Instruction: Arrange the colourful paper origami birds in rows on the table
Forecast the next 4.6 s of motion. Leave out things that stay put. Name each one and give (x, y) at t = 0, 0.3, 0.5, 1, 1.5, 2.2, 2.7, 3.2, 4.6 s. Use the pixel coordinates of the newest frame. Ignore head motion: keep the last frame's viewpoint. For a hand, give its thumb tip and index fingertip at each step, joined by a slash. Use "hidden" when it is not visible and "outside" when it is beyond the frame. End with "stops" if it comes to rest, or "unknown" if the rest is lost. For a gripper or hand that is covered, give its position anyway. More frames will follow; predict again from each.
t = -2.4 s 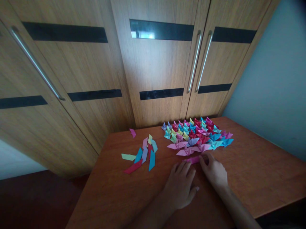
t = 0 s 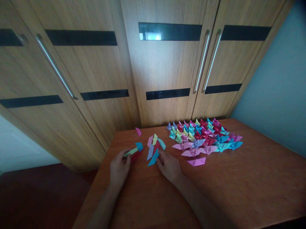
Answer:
pale green origami bird: (132, 151) (131, 153) (144, 156) (139, 154) (151, 159) (212, 163) (216, 161) (215, 158) (215, 158)
blue origami bird: (140, 146) (139, 149) (150, 154) (155, 152) (156, 153) (153, 154) stops
left hand: (129, 155)/(130, 150) (130, 156)/(131, 151) (139, 160)/(142, 157) (134, 157)/(135, 153) (150, 161)/(149, 159) (202, 166)/(207, 162) (231, 190)/(224, 174) (233, 189)/(221, 168) (137, 157)/(137, 157)
right hand: (159, 159)/(157, 153) (159, 160)/(157, 152) (157, 162)/(155, 151) (159, 154)/(156, 151) (155, 159)/(154, 158) (216, 161)/(213, 161) (222, 160)/(226, 161) (220, 158)/(224, 161) (165, 165)/(162, 167)

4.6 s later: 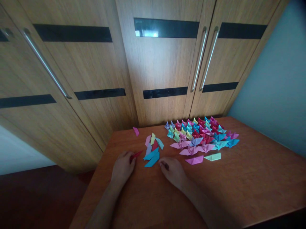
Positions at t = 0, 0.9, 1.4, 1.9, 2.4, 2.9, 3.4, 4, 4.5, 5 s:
red origami bird: (136, 155) (164, 165) (194, 167) (215, 159) (229, 153) stops
blue origami bird: (153, 161) (153, 161) (153, 161) (153, 161) (153, 161) (153, 161) (152, 156) (145, 157) (146, 157) (156, 153)
blue origami bird: (151, 155) (151, 155) (151, 155) (151, 155) (151, 155) (151, 155) (151, 151) (146, 150) stops
left hand: (134, 158)/(135, 157) (162, 167)/(163, 172) (188, 171)/(193, 174) (204, 183)/(211, 185) (203, 184)/(211, 185) (197, 177)/(204, 178) (149, 159)/(150, 152) (143, 156)/(139, 155) (143, 161)/(143, 159) (156, 157)/(156, 159)
right hand: (162, 164)/(160, 167) (164, 164)/(165, 167) (198, 166)/(195, 166) unknown

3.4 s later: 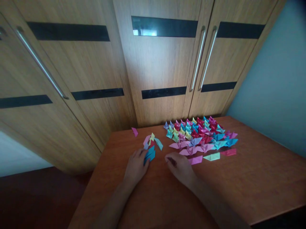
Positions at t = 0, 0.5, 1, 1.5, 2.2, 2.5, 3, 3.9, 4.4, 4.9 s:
blue origami bird: (151, 157) (144, 158) (146, 158) (155, 154) (204, 159) (243, 152) (246, 149) stops
blue origami bird: (150, 151) (145, 151) (145, 150) (145, 150) (145, 150) (145, 150) (145, 150) (146, 150) (147, 151) (144, 152)
left hand: (148, 160)/(150, 152) (142, 157)/(138, 155) (142, 162)/(142, 160) (155, 158)/(155, 159) (198, 163)/(200, 163) (219, 165)/(222, 166) (171, 159)/(173, 159) (142, 147)/(142, 145) (146, 154)/(145, 149) (144, 155)/(145, 153)
right hand: (169, 160)/(166, 161) (165, 164)/(161, 166) (165, 164)/(161, 166) (164, 161)/(162, 158) (205, 160)/(202, 163) (246, 152)/(243, 152) (247, 147)/(254, 151) (250, 144)/(249, 145) (162, 160)/(159, 162) (160, 162)/(156, 164)

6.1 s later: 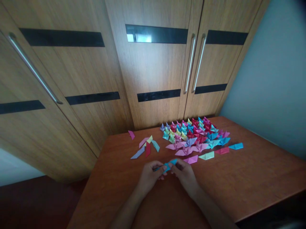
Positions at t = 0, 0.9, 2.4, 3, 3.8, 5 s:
blue origami bird: (170, 165) (205, 167) (202, 163) (203, 162) (200, 162) (200, 162)
lavender origami bird: (138, 153) (138, 153) (138, 153) (138, 153) (141, 151) (159, 158)
left hand: (167, 166)/(166, 170) (216, 195)/(212, 177) (222, 198)/(210, 178) (222, 199)/(210, 177) (141, 152)/(140, 148) (160, 164)/(160, 164)
right hand: (169, 164)/(170, 168) (212, 165)/(212, 162) (213, 161)/(209, 154) (211, 161)/(209, 155) (173, 169)/(168, 170) (159, 159)/(160, 162)

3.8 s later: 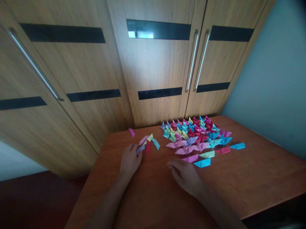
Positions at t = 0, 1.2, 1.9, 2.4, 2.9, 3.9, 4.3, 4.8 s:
lavender origami bird: (141, 149) (159, 156) (161, 158) (187, 169) (227, 160) (220, 158) stops
left hand: (141, 150)/(141, 146) (160, 162)/(160, 163) (159, 160)/(161, 164) (185, 169)/(185, 173) (219, 165)/(222, 161) (248, 197)/(231, 171) (244, 195)/(236, 177) (160, 151)/(162, 147)
right hand: (173, 167)/(167, 168) (159, 157)/(160, 160) (164, 155)/(163, 163) (192, 164)/(191, 171) (234, 158)/(234, 158) (226, 155)/(228, 152) (228, 155)/(229, 152) (185, 151)/(181, 148)

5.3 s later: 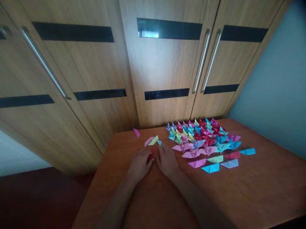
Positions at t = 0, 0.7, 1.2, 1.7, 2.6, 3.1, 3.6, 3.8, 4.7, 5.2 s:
red origami bird: (151, 156) (149, 154) (149, 151) (158, 154) (164, 155) (219, 161) (242, 158) (250, 158) stops
light teal origami bird: (160, 143) (157, 153) (156, 156) (156, 151) stops
left hand: (152, 159)/(154, 152) (147, 157)/(150, 155) (152, 153)/(151, 148) (158, 156)/(158, 156) (162, 156)/(163, 156) (213, 161)/(215, 165) (245, 178)/(253, 170) (220, 173)/(230, 169) (145, 144)/(146, 141) (151, 150)/(152, 144)
right hand: (158, 156)/(157, 146) (160, 160)/(156, 150) (161, 161)/(156, 151) (161, 153)/(160, 155) (167, 155)/(164, 158) (221, 161)/(218, 160) unknown

